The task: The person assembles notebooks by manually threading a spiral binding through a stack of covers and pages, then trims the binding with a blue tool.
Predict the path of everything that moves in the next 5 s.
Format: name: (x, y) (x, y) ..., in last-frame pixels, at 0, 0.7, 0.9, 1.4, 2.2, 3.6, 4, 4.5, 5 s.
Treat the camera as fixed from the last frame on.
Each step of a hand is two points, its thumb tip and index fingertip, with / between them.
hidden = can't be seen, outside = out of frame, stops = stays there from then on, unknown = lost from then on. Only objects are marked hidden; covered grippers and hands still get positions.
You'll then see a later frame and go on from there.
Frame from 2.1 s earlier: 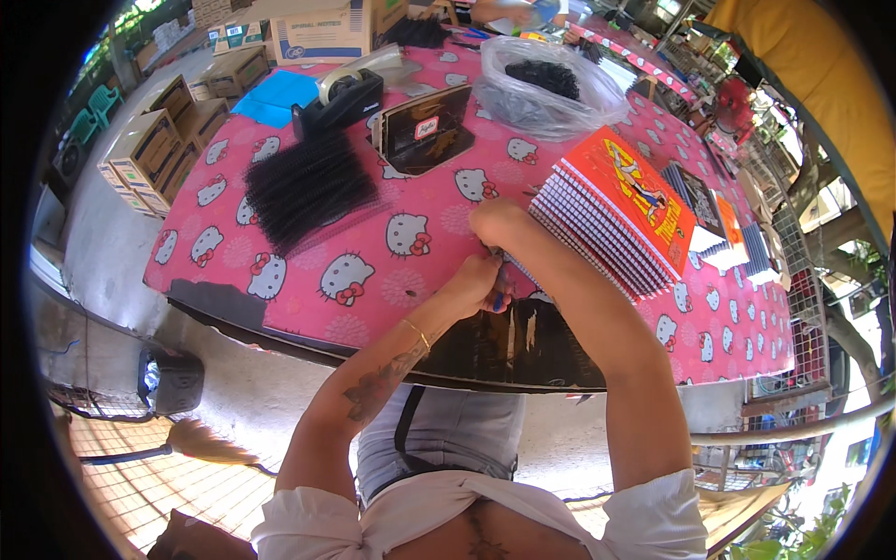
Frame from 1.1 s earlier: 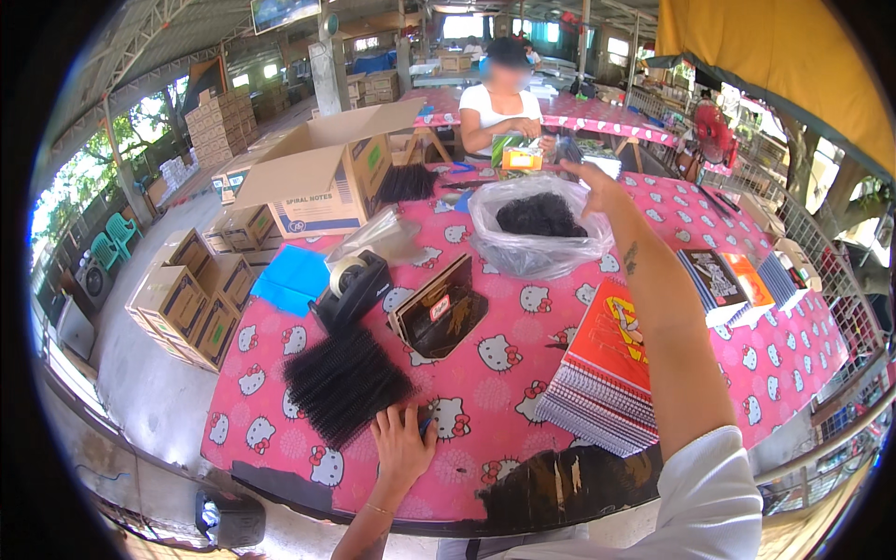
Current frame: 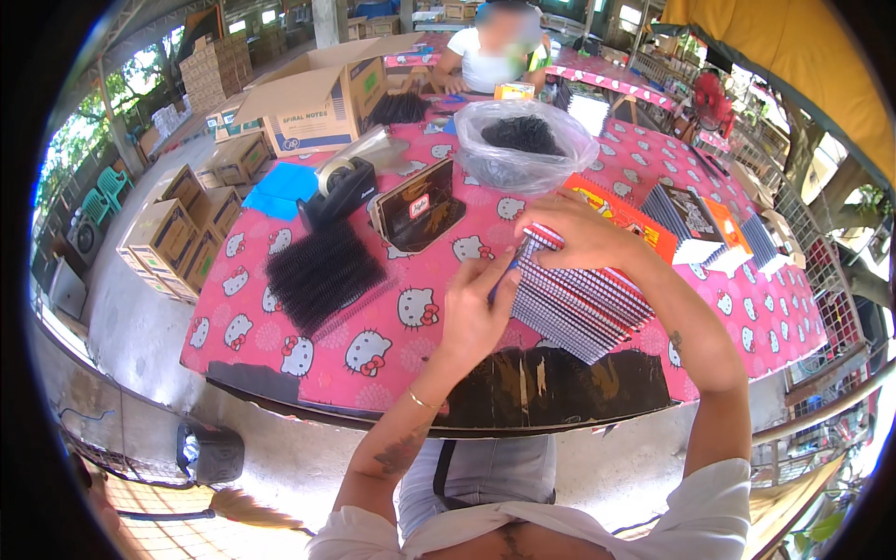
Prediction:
blue-handled cutting pliers: (507, 273) (520, 289) (526, 291) (521, 297) (515, 306) (514, 312) (512, 317) stops
left hand: (510, 274)/(504, 256) (501, 272)/(515, 277) (504, 271)/(519, 277) (502, 278)/(519, 285) (508, 288)/(514, 288) (500, 295)/(514, 307) (498, 297)/(511, 311) (500, 301)/(512, 311) (499, 304)/(508, 312)

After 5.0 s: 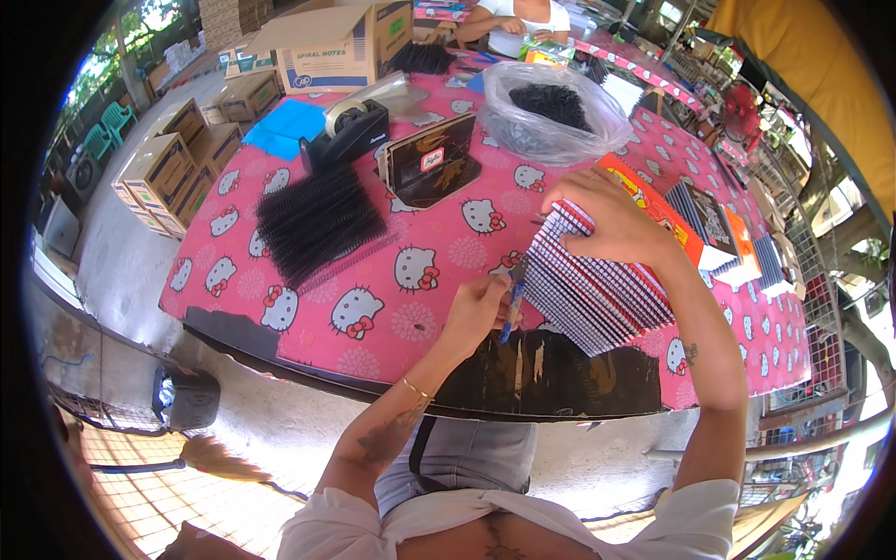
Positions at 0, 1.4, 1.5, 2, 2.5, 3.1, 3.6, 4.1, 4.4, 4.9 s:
blue-handled cutting pliers: (512, 300) (506, 304) (503, 306) (498, 307) (496, 296) (499, 291) (489, 306) stops
left hand: (505, 278)/(513, 288) (499, 286)/(505, 296) (498, 286)/(502, 293) (496, 288)/(497, 297) (497, 292)/(490, 284) (497, 296)/(484, 288) (488, 291)/(488, 305) (488, 290)/(494, 307) (500, 299)/(487, 299) (486, 290)/(490, 303)

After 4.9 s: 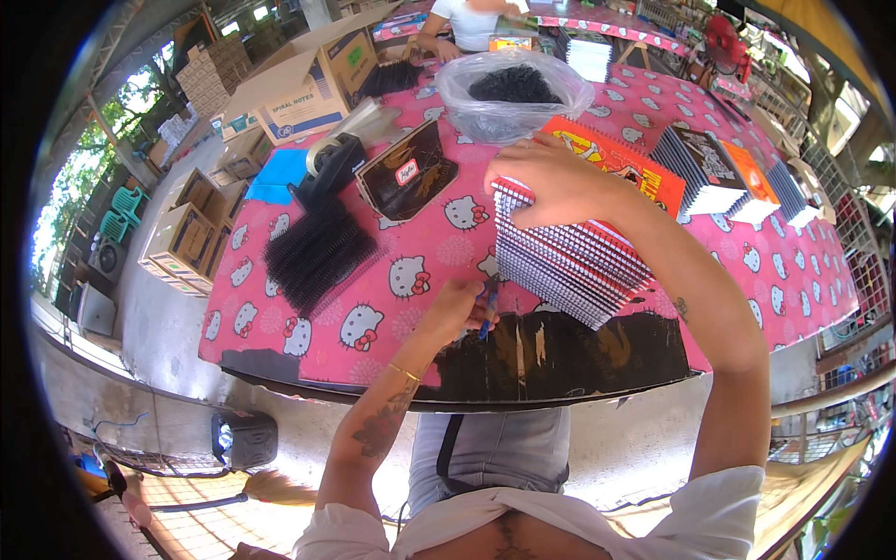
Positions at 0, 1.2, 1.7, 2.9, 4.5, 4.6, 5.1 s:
blue-handled cutting pliers: (489, 302) (409, 284) (408, 284) (415, 289) (402, 294) stops
red-orange Volleyball notebook stack: (591, 188) (598, 189) (598, 189) (598, 189) (611, 195) (608, 193) (576, 204)
left hand: (479, 283)/(488, 295) (415, 295)/(404, 274) (415, 297)/(404, 275) (435, 323)/(436, 292) (565, 309)/(595, 250) (573, 295)/(614, 235) (532, 251)/(481, 222)
right hand: (521, 216)/(498, 190) (794, 535)/(781, 539) unknown

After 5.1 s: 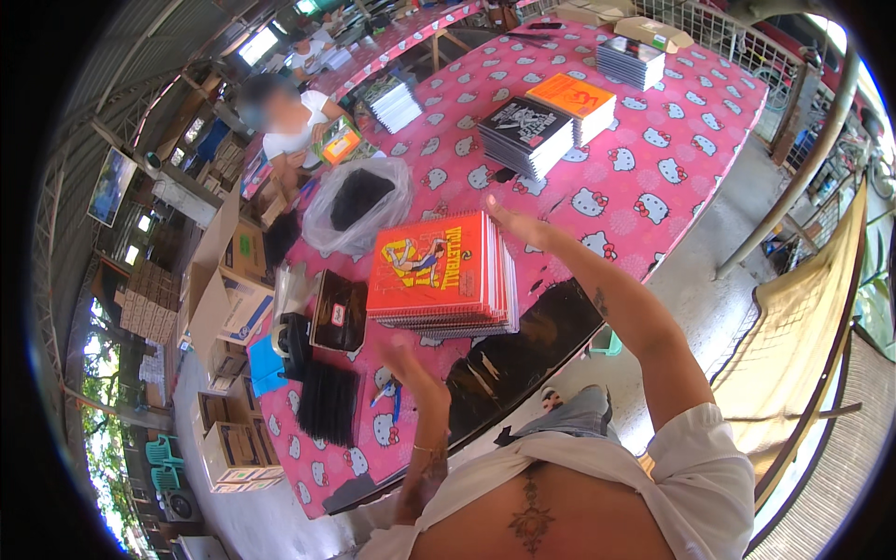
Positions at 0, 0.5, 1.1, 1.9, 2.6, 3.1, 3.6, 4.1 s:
red-orange Volleyball notebook stack: (435, 270) (433, 282) (442, 314) (608, 187) (666, 118) stops
purple Track & Field notebook stack: (448, 329) (448, 329) (448, 329) (448, 329) (448, 329) (448, 329) (448, 329) (460, 287)
left hand: (415, 341)/(388, 333) (405, 312)/(424, 295) (397, 349)/(411, 331) (584, 221)/(566, 213) (654, 122)/(644, 130) (655, 110)/(651, 121) (593, 184)/(563, 183) (450, 320)/(459, 307)
right hand: (488, 199)/(479, 219) (476, 215)/(489, 249) (496, 297)/(498, 317) (669, 206)/(640, 193) (697, 128)/(680, 132) (675, 101)/(665, 119) (676, 64)/(666, 64) (453, 252)/(459, 269)

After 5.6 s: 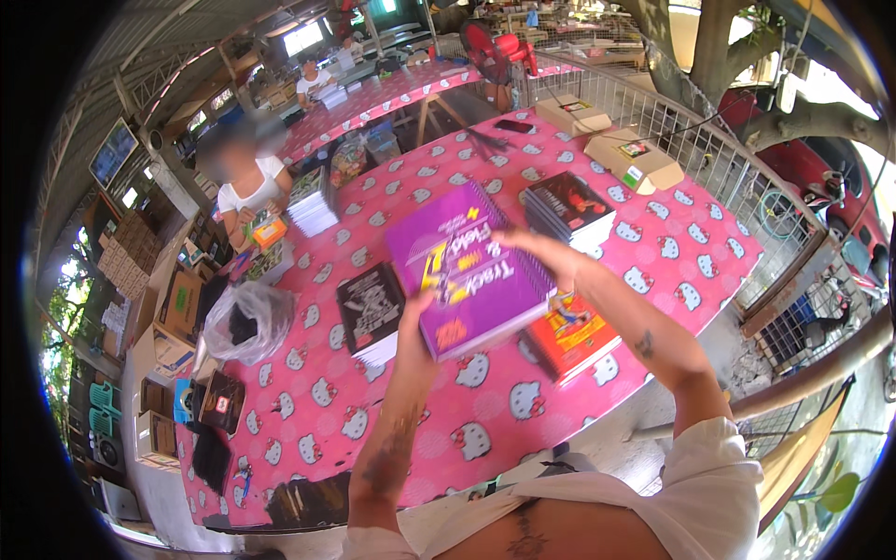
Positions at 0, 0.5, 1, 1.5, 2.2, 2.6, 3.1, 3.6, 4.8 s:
red-orange Volleyball notebook stack: (574, 333) (574, 333) (574, 333) (574, 333) (574, 333) (574, 333) (574, 333) (559, 314) (467, 435)
purple Track & Field notebook stack: (468, 269) (514, 222) (512, 241) (512, 246) stops
black notebook stack with red basketball cover: (568, 210) (568, 210) (568, 210) (568, 210) (568, 210) (568, 210) (555, 223) (565, 219) (565, 219)
left hand: (425, 294)/(446, 280) (487, 233)/(495, 233) (491, 250)/(486, 251) (339, 311)/(343, 310) (349, 306)/(369, 309) (312, 411)/(308, 413) (310, 442)/(309, 447) (530, 333)/(528, 330) outside
right hand: (496, 235)/(484, 241) (531, 204)/(520, 216) (524, 230)/(513, 240) (523, 225)/(517, 242) (521, 225)/(521, 242) (604, 165)/(602, 177) (576, 214)/(568, 220) (586, 300)/(577, 300) outside

